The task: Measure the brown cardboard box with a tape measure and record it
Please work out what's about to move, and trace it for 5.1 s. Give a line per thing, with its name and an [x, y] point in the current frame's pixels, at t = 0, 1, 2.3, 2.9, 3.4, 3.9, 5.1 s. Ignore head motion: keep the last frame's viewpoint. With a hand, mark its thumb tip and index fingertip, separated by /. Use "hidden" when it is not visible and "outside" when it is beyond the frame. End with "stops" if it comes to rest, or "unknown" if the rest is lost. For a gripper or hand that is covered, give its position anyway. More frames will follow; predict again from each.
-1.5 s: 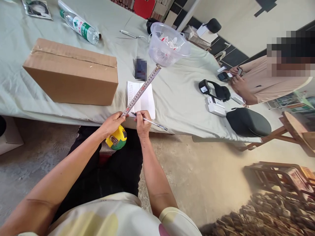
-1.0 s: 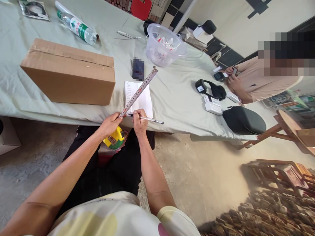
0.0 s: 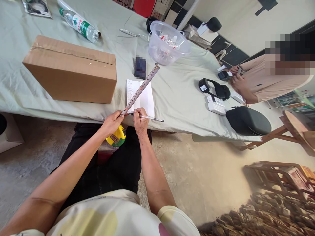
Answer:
yellow and green tape measure: [116, 136] [117, 136] [116, 136] [116, 136] [117, 136] [116, 137] [73, 172]
pen: [147, 117] [147, 117] [147, 117] [149, 119] [150, 119] [153, 120] [122, 68]
left hand: [124, 116]/[126, 119] [124, 116]/[125, 120] [124, 117]/[126, 120] [124, 117]/[126, 120] [124, 116]/[126, 120] [124, 117]/[127, 119] [80, 134]/[79, 140]
right hand: [136, 110]/[135, 115] [136, 110]/[136, 115] [137, 110]/[137, 116] [140, 110]/[138, 116] [140, 110]/[139, 116] [145, 110]/[142, 114] [109, 58]/[117, 52]

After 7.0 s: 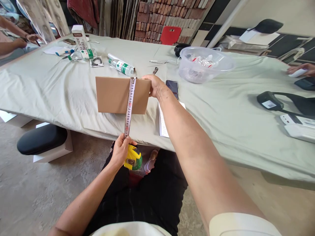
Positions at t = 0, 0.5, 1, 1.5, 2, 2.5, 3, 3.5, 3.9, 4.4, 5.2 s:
brown cardboard box: [122, 95] [121, 105] [120, 108] [120, 108] [120, 108] [123, 103] [124, 101] [124, 102] [124, 102] [125, 104] [122, 102]
yellow and green tape measure: [132, 158] [126, 180] [132, 206] [134, 200] [133, 197] [125, 182] [96, 174] [71, 132] [69, 126] [70, 126] [119, 162]
pen: [155, 71] [156, 104] [156, 118] [156, 117] [155, 116] [156, 98] [156, 84] [155, 88] [156, 91] [156, 93] [196, 125]
left hand: [131, 137]/[129, 142] [127, 149]/[125, 154] [135, 163]/[131, 169] [134, 162]/[132, 167] [135, 162]/[131, 167] [123, 151]/[121, 156] [110, 154]/[105, 161] [96, 123]/[97, 120] [94, 119]/[97, 117] [93, 120]/[97, 120] [134, 145]/[133, 149]
right hand: [138, 80]/[144, 82] [144, 97]/[147, 91] [145, 110]/[150, 98] [145, 110]/[150, 97] [145, 110]/[149, 96] [144, 92]/[147, 89] [143, 83]/[146, 83] [143, 88]/[145, 85] [143, 89]/[145, 86] [143, 92]/[146, 87] [192, 113]/[180, 111]

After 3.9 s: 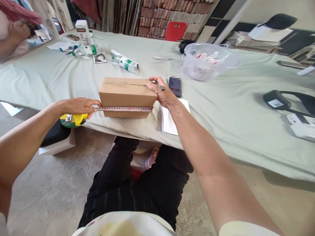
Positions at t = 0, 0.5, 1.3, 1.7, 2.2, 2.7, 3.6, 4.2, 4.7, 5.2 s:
yellow and green tape measure: [74, 119] [75, 119] [122, 154] [153, 149] [151, 150] stops
pen: [159, 86] [160, 88] [199, 121] [195, 132] [191, 136] [189, 135] stops
left hand: [98, 113]/[101, 111] [97, 114]/[101, 115] [136, 138]/[136, 143] [166, 130]/[167, 129] [163, 131]/[161, 132] stops
right hand: [147, 84]/[149, 81] [147, 87]/[149, 82] [195, 109]/[183, 107] [181, 126]/[176, 125] [174, 131]/[173, 133] stops

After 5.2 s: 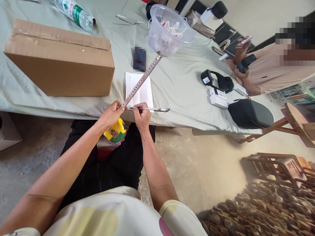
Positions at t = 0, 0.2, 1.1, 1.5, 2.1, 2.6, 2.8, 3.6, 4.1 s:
yellow and green tape measure: [115, 130] [115, 131] [115, 130] [115, 130] [115, 130] [115, 130] [115, 130] [56, 141] outside
pen: [149, 109] [149, 109] [149, 108] [151, 109] [149, 110] [151, 110] [151, 110] [157, 110] [156, 109]
left hand: [124, 108]/[124, 110] [124, 108]/[124, 110] [123, 108]/[124, 110] [123, 108]/[123, 110] [124, 108]/[123, 109] [124, 108]/[123, 110] [124, 108]/[123, 109] [83, 118]/[81, 121] [47, 106]/[45, 105]

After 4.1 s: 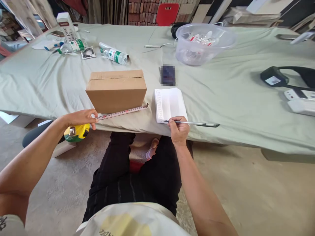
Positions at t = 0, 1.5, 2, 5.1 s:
yellow and green tape measure: [77, 132] [76, 133] [143, 135] [144, 134]
left hand: [100, 121]/[98, 120] [100, 123]/[96, 127] [162, 120]/[162, 116] [160, 117]/[156, 120]

